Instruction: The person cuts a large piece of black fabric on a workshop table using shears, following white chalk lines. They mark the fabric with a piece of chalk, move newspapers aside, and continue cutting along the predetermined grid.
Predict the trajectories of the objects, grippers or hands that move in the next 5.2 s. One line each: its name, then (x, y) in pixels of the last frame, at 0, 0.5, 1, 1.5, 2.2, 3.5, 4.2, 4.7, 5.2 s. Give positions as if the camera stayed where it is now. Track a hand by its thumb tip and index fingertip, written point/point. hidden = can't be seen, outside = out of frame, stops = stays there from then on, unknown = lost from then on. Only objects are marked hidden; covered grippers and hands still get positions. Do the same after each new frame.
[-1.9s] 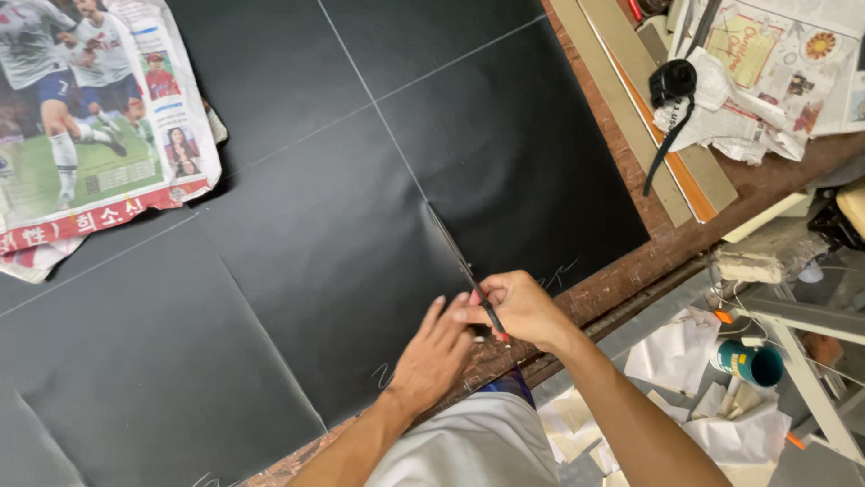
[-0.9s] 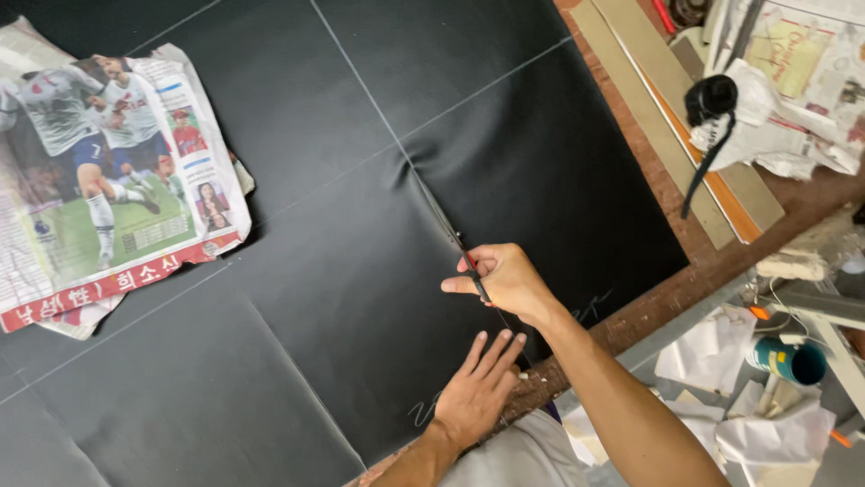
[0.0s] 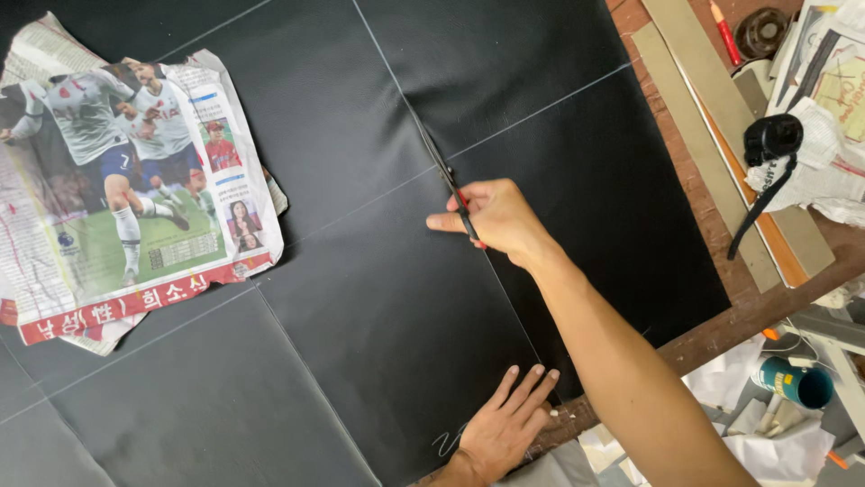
black shears with red-accented handles: (447, 174) (422, 138) (400, 96) (383, 58) (377, 42) (782, 166) (768, 7) outside outside
left hand: (537, 429)/(535, 413) (541, 429)/(534, 414) (547, 420)/(532, 416) (549, 414)/(544, 406) (547, 413)/(535, 410) (759, 59)/(754, 42) (718, 13)/outside outside outside
right hand: (432, 228)/(452, 219) (404, 182)/(426, 177) (381, 144)/(405, 140) (364, 107)/(388, 104) (360, 92)/(385, 92) (792, 217)/(778, 196) unknown

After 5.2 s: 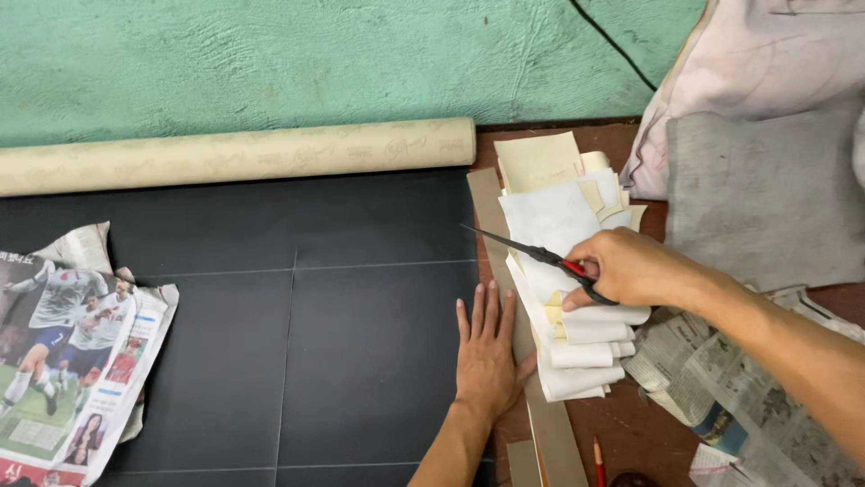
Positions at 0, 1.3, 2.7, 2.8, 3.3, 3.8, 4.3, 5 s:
black shears with red-accented handles: (543, 256) (534, 254) (534, 252) (527, 253) (510, 255) (493, 256) (469, 257) (442, 259)
right hand: (561, 306)/(575, 275) (572, 289)/(577, 266) (572, 288)/(574, 266) (566, 289)/(569, 267) (548, 291)/(551, 267) (529, 293)/(531, 272) (502, 293)/(513, 268) (471, 290)/(474, 269)

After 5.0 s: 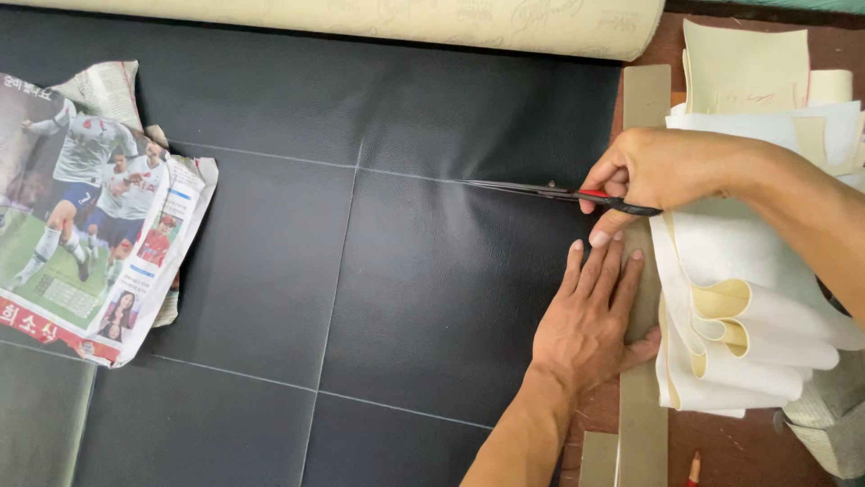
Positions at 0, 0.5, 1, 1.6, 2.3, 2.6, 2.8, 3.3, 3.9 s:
black shears with red-accented handles: (554, 193) (520, 186) (481, 182) (469, 184) (442, 175) (420, 177) (410, 175) (363, 166) (319, 161)
left hand: (661, 328)/(633, 251) (658, 330)/(633, 251) (658, 332)/(632, 252) (507, 304)/(517, 255) (394, 272)/(365, 220) stops
right hand: (589, 245)/(595, 215) (550, 238)/(560, 208) (511, 231)/(521, 203) (499, 234)/(507, 209) (468, 227)/(481, 201) (443, 227)/(458, 202) (434, 225)/(448, 200) (390, 216)/(405, 195) (347, 210)/(358, 185)

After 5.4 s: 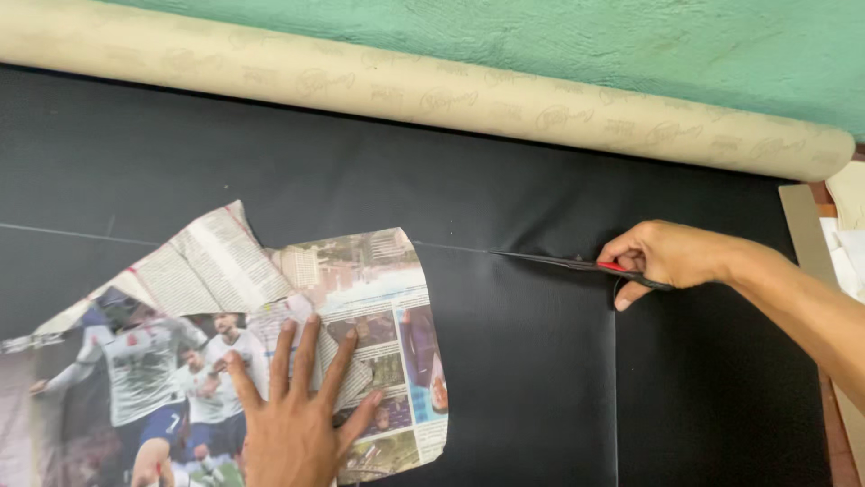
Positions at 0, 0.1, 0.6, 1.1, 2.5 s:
black shears with red-accented handles: (580, 264) (592, 266) (517, 139) (505, 131) (422, 133)
stack of newspapers with soccer photo: (203, 386) (209, 372) (213, 355) (198, 364) (198, 364)
left hand: (383, 388)/(361, 324) (412, 364)/(383, 302) (440, 285)/(401, 238) (500, 222)/(458, 172) (500, 224)/(458, 174)
right hand: (611, 306)/(605, 280) (619, 316)/(610, 290) (559, 165)/(545, 150) (543, 158)/(535, 143) (464, 159)/(459, 143)

